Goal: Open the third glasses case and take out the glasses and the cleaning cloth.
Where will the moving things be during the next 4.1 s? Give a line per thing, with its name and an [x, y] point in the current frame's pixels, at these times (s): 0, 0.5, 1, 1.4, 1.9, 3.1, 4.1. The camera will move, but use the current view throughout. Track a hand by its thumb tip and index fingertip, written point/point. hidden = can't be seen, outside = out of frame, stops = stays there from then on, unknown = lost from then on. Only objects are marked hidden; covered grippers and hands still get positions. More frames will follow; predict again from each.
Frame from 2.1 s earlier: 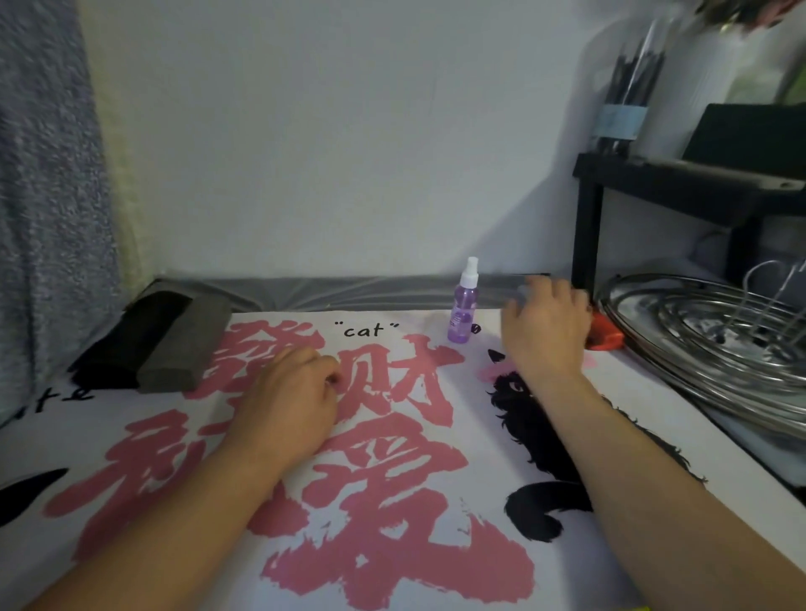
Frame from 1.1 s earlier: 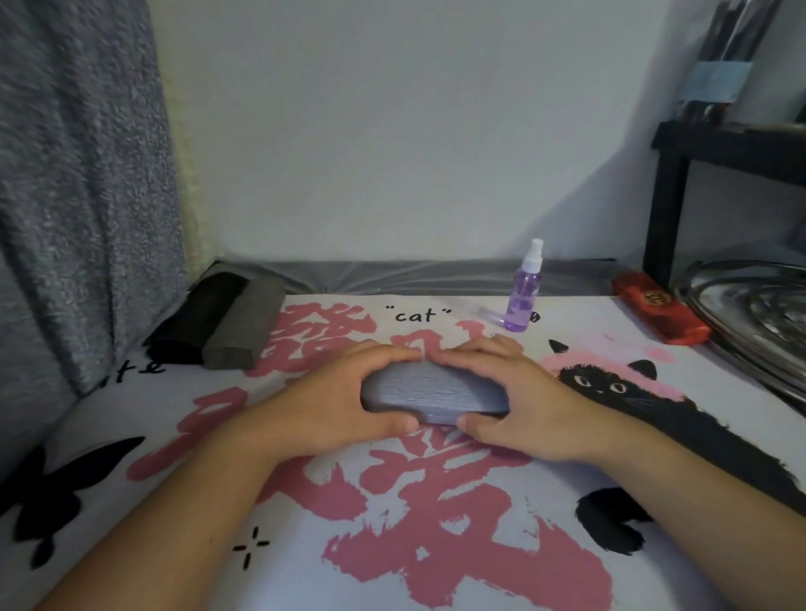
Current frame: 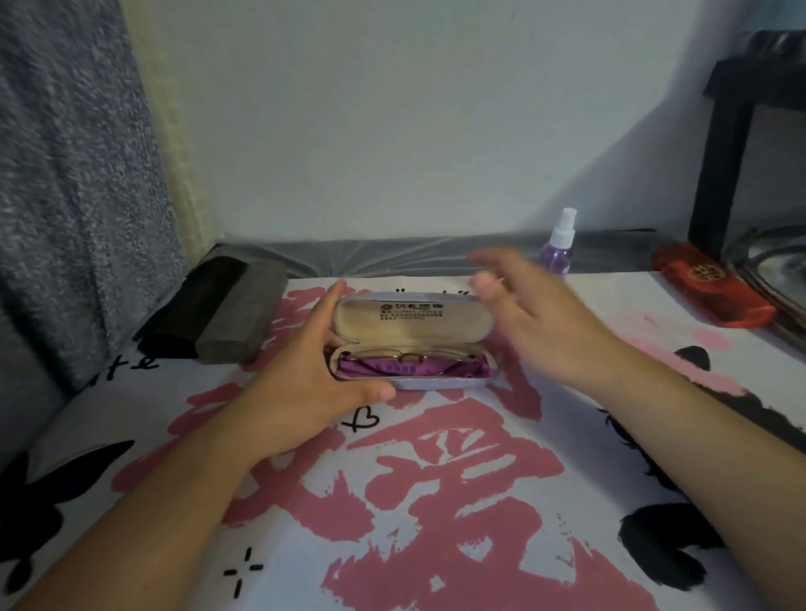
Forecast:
blue-gray hard glasses case: [413, 340] [401, 329] [391, 323] [390, 308] [398, 307] [398, 307] [395, 319]
thin metal-framed glasses: [411, 359] [399, 345] [442, 272] [416, 301] [428, 308] [436, 380] [436, 380]
purple cleaning cloth: [413, 369] [413, 369] [413, 369] [413, 369] [413, 369] [413, 369] [395, 341]
left hand: [404, 395]/[348, 271] [399, 378]/[336, 259] [383, 365]/[319, 257] [355, 340]/[325, 261] [371, 316]/[367, 310] [356, 351]/[358, 346] [366, 365]/[370, 347]
right hand: [473, 277]/[463, 271] [464, 338]/[458, 346] [514, 274]/[507, 285] [491, 315]/[487, 316] [498, 300]/[488, 305] [474, 302]/[466, 313] [451, 332]/[445, 344]

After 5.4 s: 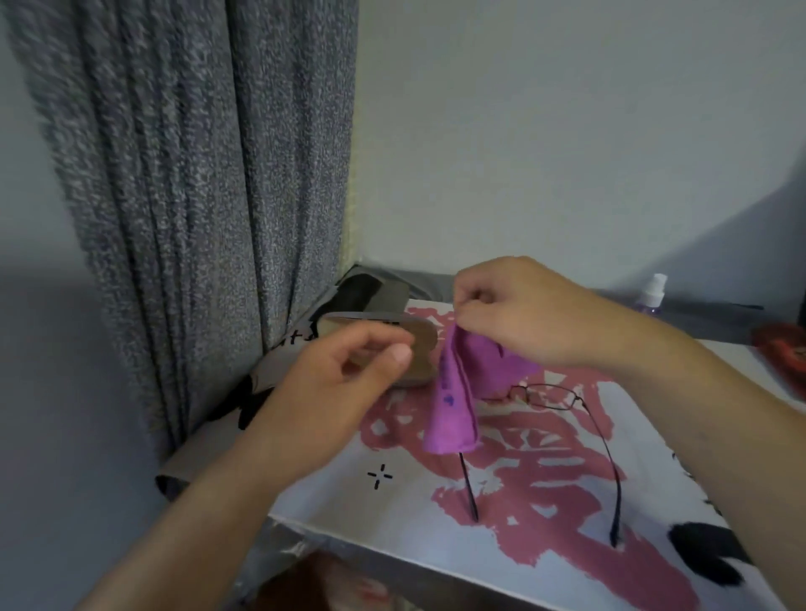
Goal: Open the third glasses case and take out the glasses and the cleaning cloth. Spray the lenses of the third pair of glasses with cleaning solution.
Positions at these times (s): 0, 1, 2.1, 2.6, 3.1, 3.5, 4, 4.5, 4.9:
purple cleaning cloth: [466, 384] [442, 407] [376, 404] [340, 356] [336, 329] [349, 471] [384, 502] stops
small purple spray bottle: [651, 297] [651, 297] [651, 297] [651, 297] [651, 297] [651, 297] [651, 297] [651, 297] [656, 327]
left hand: [407, 351]/[416, 344] [415, 395]/[411, 383] [348, 349]/[352, 351] [317, 319]/[318, 315] [313, 330]/[306, 320] [315, 502]/[330, 468] [452, 395]/[481, 377] [457, 397]/[497, 392] [476, 389]/[495, 386]
right hand: [455, 307]/[472, 329] [431, 342]/[449, 359] [430, 378]/[447, 393] [378, 328]/[390, 347] [371, 319]/[359, 333] [456, 415]/[432, 408] [678, 387]/[655, 365] [665, 351]/[689, 323] [640, 322]/[658, 296]

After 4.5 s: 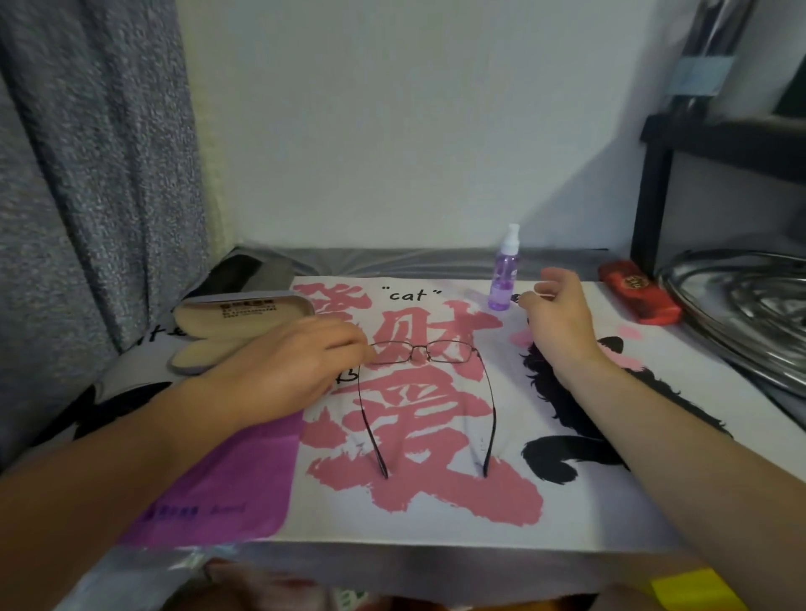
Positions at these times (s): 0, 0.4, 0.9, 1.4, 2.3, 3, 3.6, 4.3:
thin metal-framed glasses: [419, 352] [415, 354] [365, 488] outside [385, 600] outside outside outside
small purple spray bottle: [505, 272] [507, 273] [578, 358] outside [585, 398] [579, 377] outside outside
left hand: [337, 367]/[374, 355] [353, 356]/[372, 350] [282, 391]/[300, 389] [224, 528]/[219, 540] [302, 458]/[313, 442] [254, 471]/[259, 467] [207, 534]/[202, 537] [191, 564]/[189, 563]
right hand: [525, 294]/[542, 267] [504, 271]/[518, 245] [588, 283]/[549, 275] [594, 477]/[543, 480] [623, 423]/[601, 403] [614, 395]/[599, 372] [532, 485]/[496, 519] outside

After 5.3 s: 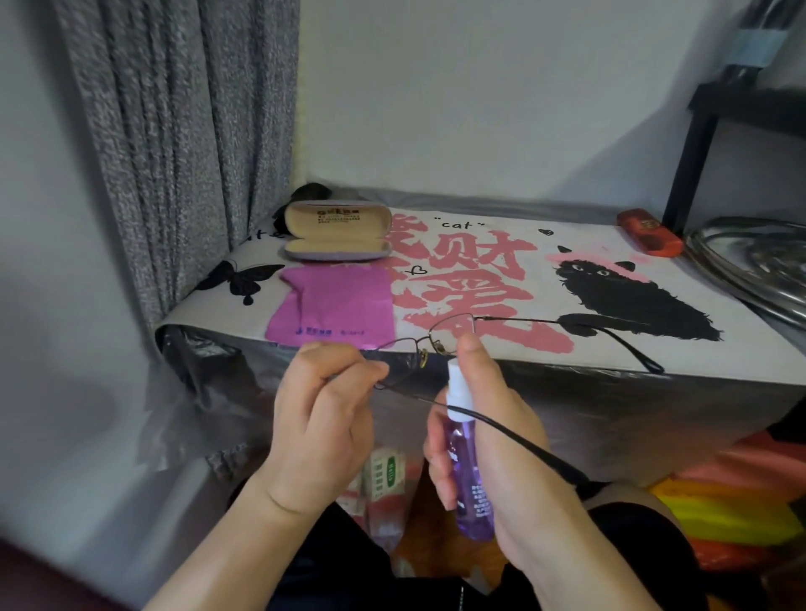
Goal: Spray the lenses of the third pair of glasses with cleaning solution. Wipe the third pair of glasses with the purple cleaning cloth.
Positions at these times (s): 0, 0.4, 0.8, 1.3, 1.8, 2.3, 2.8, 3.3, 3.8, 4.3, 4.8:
thin metal-framed glasses: [427, 346] [431, 347] [428, 346] [430, 343] [450, 317] [458, 321] [447, 320] [409, 331] [321, 303] [326, 341] [445, 222]
purple cleaning cloth: [338, 305] [338, 305] [338, 305] [338, 305] [338, 305] [338, 305] [338, 305] [338, 305] [338, 305] [307, 295] [500, 204]
small purple spray bottle: [467, 456] [465, 460] [533, 430] [539, 432] [462, 455] [498, 428] [555, 384] [596, 240] [589, 245] stops
right hand: [461, 344]/[439, 447] [441, 340]/[438, 447] [531, 317]/[507, 430] [540, 324]/[514, 422] [463, 373]/[446, 468] [511, 361]/[483, 441] [583, 281]/[530, 364] [572, 260]/[587, 242] [409, 302]/[401, 298] [345, 325]/[351, 327] [485, 147]/[487, 164]

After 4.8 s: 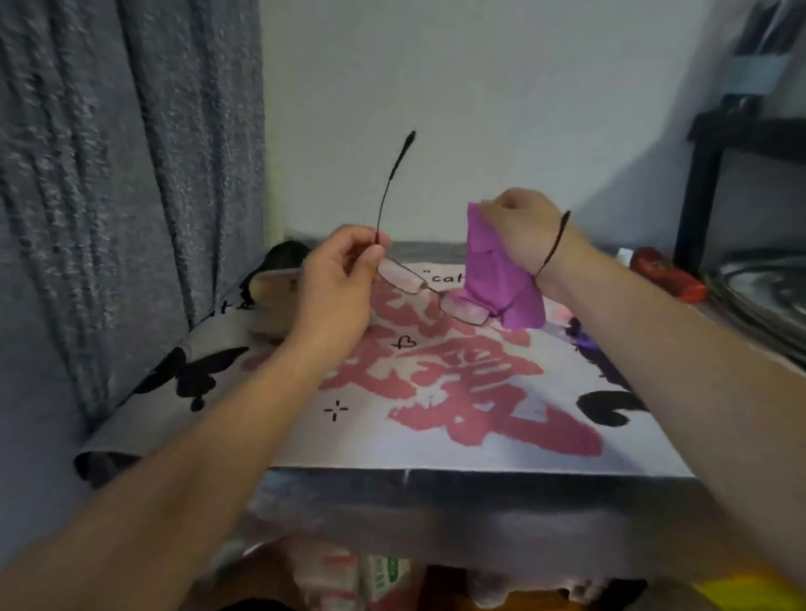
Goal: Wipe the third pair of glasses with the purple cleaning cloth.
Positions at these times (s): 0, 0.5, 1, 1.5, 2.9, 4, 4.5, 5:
thin metal-framed glasses: [433, 292] [454, 252] [460, 281] [471, 292] [480, 293] [484, 309] [484, 319] [493, 318]
purple cleaning cloth: [497, 275] [482, 247] [467, 245] [469, 251] [462, 284] [464, 288] [460, 303] [460, 293]
left hand: [376, 245]/[387, 239] [400, 223]/[410, 212] [419, 236]/[428, 228] [436, 249]/[447, 237] [444, 250]/[456, 233] [454, 258]/[466, 246] [454, 263]/[462, 255] [456, 268]/[465, 261]
right hand: [475, 200]/[478, 220] [493, 220]/[484, 220] [482, 204]/[466, 225] [484, 224]/[464, 231] [461, 264]/[462, 269] [445, 276]/[443, 283] [444, 283]/[438, 297] [444, 290]/[462, 290]

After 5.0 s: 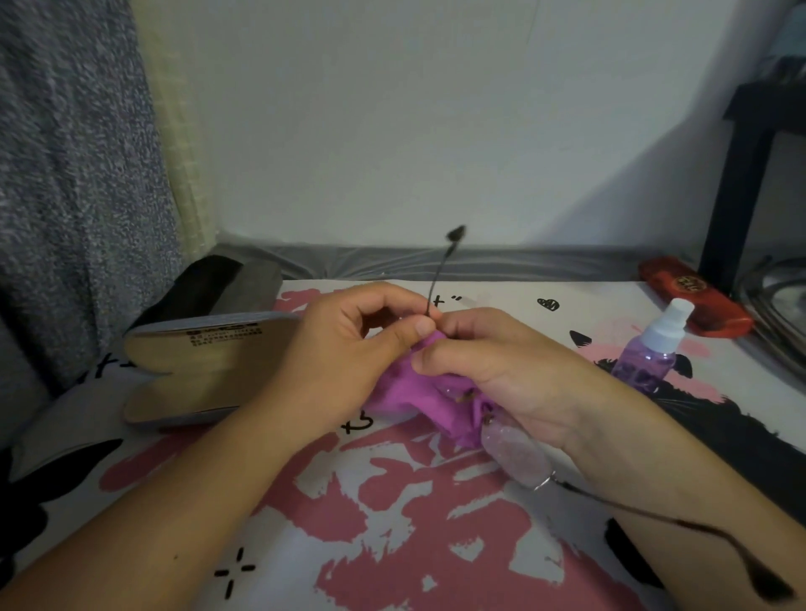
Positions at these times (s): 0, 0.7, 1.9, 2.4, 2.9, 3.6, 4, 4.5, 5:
thin metal-framed glasses: [481, 409] [454, 432] [466, 409] [460, 426] [439, 442] [464, 386] [448, 407] [472, 451] [478, 477]
purple cleaning cloth: [428, 397] [443, 404] [437, 393] [437, 408] [417, 429] [460, 339] [510, 284] [431, 384] [424, 420]
left hand: [425, 326]/[439, 319] [419, 333]/[428, 322] [417, 316]/[423, 303] [422, 329]/[434, 318] [423, 332]/[437, 327] [406, 307]/[413, 291] [410, 312]/[427, 307] [399, 312]/[414, 298] [417, 326]/[431, 319]
right hand: [407, 364]/[434, 371] [401, 373]/[409, 379] [406, 347]/[396, 356] [396, 361]/[409, 384] [420, 422]/[383, 393] [457, 285]/[468, 262] [569, 198]/[542, 199] [448, 291]/[446, 310] [427, 368]/[400, 369]

